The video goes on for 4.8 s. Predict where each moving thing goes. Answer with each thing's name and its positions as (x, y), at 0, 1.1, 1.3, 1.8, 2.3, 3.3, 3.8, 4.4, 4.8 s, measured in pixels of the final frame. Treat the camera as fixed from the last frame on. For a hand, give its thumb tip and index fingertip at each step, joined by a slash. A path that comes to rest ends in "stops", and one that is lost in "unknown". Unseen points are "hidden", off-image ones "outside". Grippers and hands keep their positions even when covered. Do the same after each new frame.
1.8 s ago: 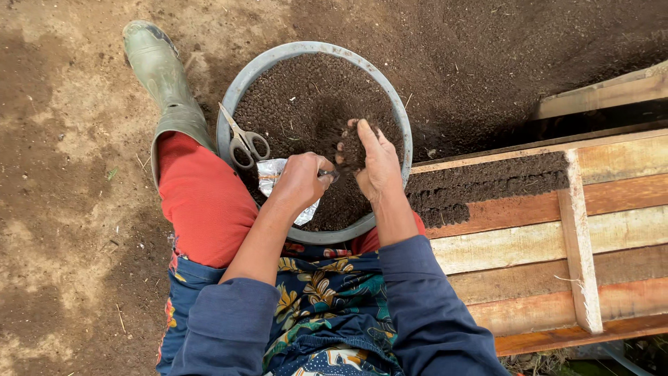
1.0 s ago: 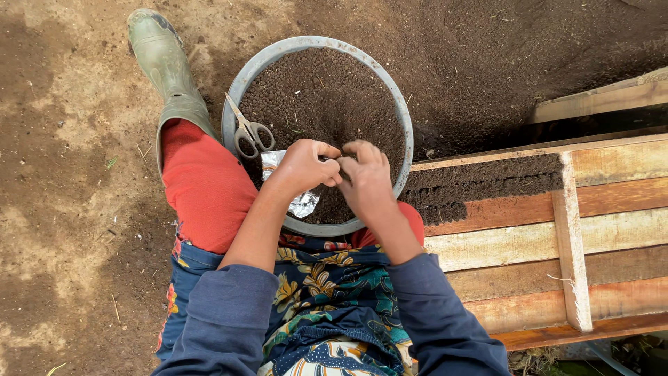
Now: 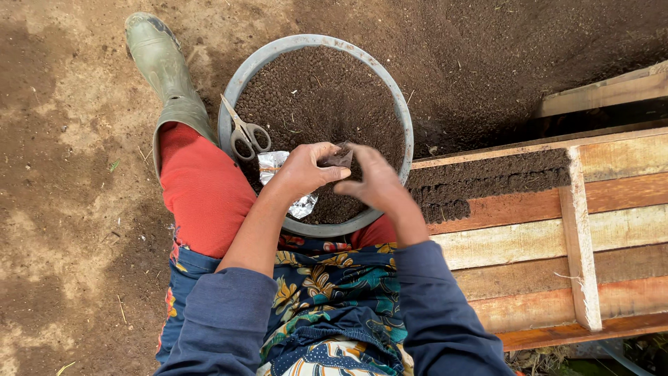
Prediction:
small clear plastic seedling bag: (337, 160) (336, 173) (337, 170) (436, 168) (475, 211) hidden hidden hidden hidden
left hand: (353, 170)/(348, 154) (362, 184)/(345, 152) (353, 183)/(348, 158) (350, 162)/(347, 128) (442, 242)/(456, 229) (302, 198)/(302, 175) (323, 164)/(319, 157) (316, 135)/(327, 141) (329, 161)/(312, 155)
right hand: (333, 191)/(348, 146) (353, 116)/(351, 143) (340, 140)/(334, 144) (424, 175)/(431, 159) (473, 208)/(473, 211) (334, 183)/(330, 148) (328, 170)/(329, 168) (333, 131)/(332, 163) (279, 77)/(280, 84)

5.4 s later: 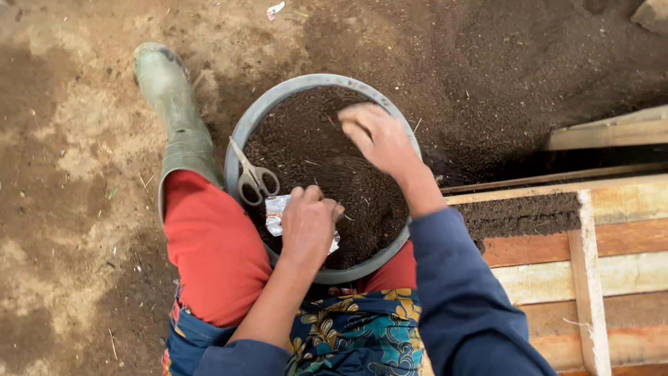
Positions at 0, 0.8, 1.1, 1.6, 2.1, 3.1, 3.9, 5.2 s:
small clear plastic seedling bag: (330, 208) (327, 214) (330, 210) (335, 204) (338, 210) (350, 233) (357, 208) (356, 197)
left hand: (342, 209)/(331, 214) (328, 210)/(320, 211) (320, 211)/(320, 208) (330, 199)/(331, 198) (330, 196)/(335, 193) (352, 206)/(360, 206) (353, 209)/(361, 208) (367, 220)/(363, 206)
right hand: (344, 126)/(340, 120) (326, 123)/(335, 125) (275, 168)/(256, 166) (358, 219)/(363, 211) (354, 255)/(346, 250) (348, 229)/(358, 224) (390, 168)/(389, 166) (385, 211)/(386, 189)

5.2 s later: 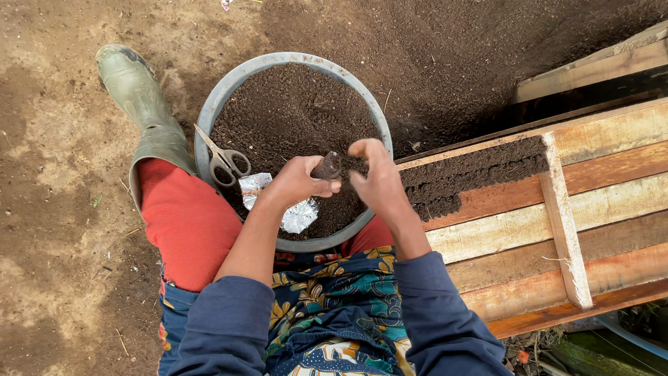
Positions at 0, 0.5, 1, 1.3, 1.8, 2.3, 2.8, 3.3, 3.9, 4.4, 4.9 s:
small clear plastic seedling bag: (328, 167) (327, 173) (328, 175) (354, 178) (470, 204) (463, 199) hidden hidden hidden hidden hidden
small clear plastic seedling bag: hidden hidden hidden hidden hidden hidden (308, 203) (321, 184) (309, 184) (322, 179) (322, 174)
left hand: (341, 186)/(336, 175) (345, 190)/(340, 169) (343, 194)/(339, 177) (337, 189)/(325, 160) (437, 238)/(443, 220) (441, 235)/(447, 220) (306, 202)/(297, 202) (314, 175)/(313, 176) (306, 177)/(303, 185) (314, 177)/(323, 171) (324, 181)/(317, 167)
right hand: (353, 173)/(350, 152) (373, 116)/(364, 135) (328, 164)/(322, 150) (353, 187)/(356, 171) (468, 209)/(471, 205) (459, 190)/(465, 200) (327, 191)/(325, 159) (323, 177)/(326, 165) (307, 193)/(312, 191) (343, 128)/(340, 131) (333, 139)/(323, 150)

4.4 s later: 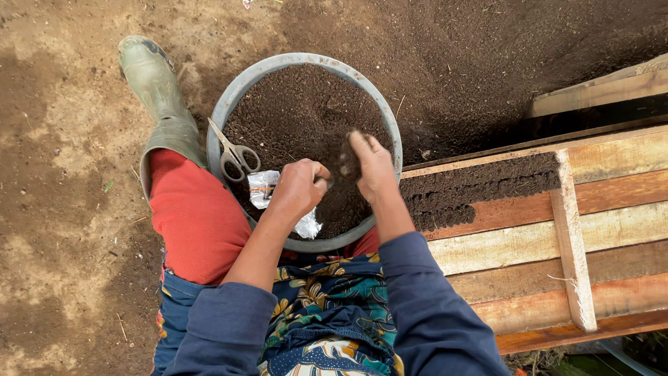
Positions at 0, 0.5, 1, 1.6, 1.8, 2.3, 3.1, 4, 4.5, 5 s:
small clear plastic seedling bag: (326, 182) (326, 177) (332, 178) (330, 185) (332, 186) (450, 193) (479, 205) hidden hidden hidden
small clear plastic seedling bag: hidden hidden hidden hidden hidden hidden hidden (325, 183) (327, 194) (309, 192)
left hand: (318, 179)/(328, 173) (328, 183)/(322, 169) (331, 192)/(331, 175) (345, 198)/(334, 171) (345, 200)/(338, 172) (397, 195)/(393, 193) (444, 244)/(453, 227) (314, 179)/(312, 176) (323, 167)/(321, 172) (305, 178)/(303, 188)
right hand: (350, 132)/(347, 134) (339, 143)/(328, 153) (343, 186)/(329, 158) (361, 132)/(359, 160) (349, 157)/(343, 172) (442, 202)/(453, 177) (479, 193)/(477, 206) (324, 186)/(336, 163) (322, 171)/(326, 166) (301, 199)/(310, 196)

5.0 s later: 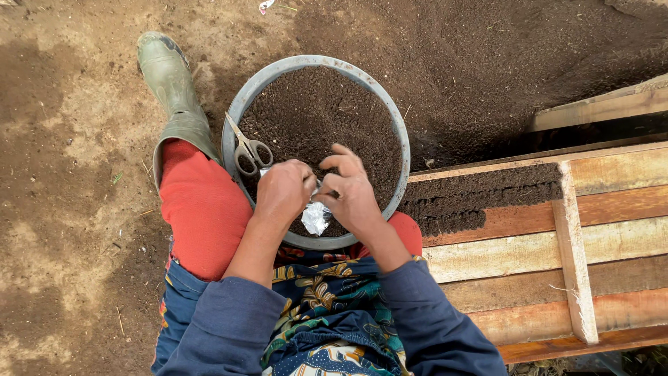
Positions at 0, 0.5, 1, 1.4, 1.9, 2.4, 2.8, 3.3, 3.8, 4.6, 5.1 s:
small clear plastic seedling bag: (317, 189) (318, 183) (324, 189) (332, 185) (323, 186) (336, 182) (340, 182) (341, 181) (342, 186) (417, 187) (491, 222)
left hand: (314, 176)/(312, 185) (311, 175)/(313, 173) (315, 179)/(321, 174) (331, 179)/(329, 188) (316, 174)/(322, 180) (336, 188)/(336, 173) (338, 186)/(349, 171) (350, 194)/(346, 179) (356, 202)/(351, 176) (353, 190)/(349, 168) (457, 251)/(470, 238)
right hand: (310, 194)/(320, 192) (330, 176)/(325, 164) (329, 202)/(325, 191) (337, 191)/(344, 189) (332, 191)/(327, 164) (365, 136)/(351, 149) (348, 201)/(347, 189) (343, 202)/(340, 181) (373, 129)/(372, 155) (412, 198)/(416, 178) (485, 222)/(488, 220)

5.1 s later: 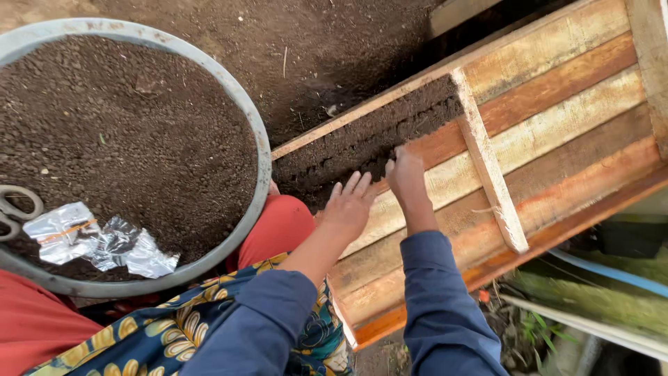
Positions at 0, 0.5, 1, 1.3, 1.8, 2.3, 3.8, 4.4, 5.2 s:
small clear plastic seedling bag: (115, 242) (115, 242) (114, 218) (127, 218) (113, 220) (94, 217) (153, 195) (158, 182) (244, 184)
left hand: (363, 208)/(374, 188) (323, 202)/(331, 183) (112, 221)/(108, 213) (128, 209)/(120, 209) (125, 205)/(123, 197) (104, 199)/(112, 210) (157, 183)/(165, 165) (179, 194)/(179, 172) (235, 195)/(224, 164)
right hand: (389, 162)/(393, 159) (380, 148)/(390, 148) (313, 181)/(310, 177) (251, 202)/(251, 197) (104, 214)/(117, 195) (85, 227)/(103, 218) (166, 206)/(155, 194) (152, 150)/(161, 151) (248, 195)/(245, 173)

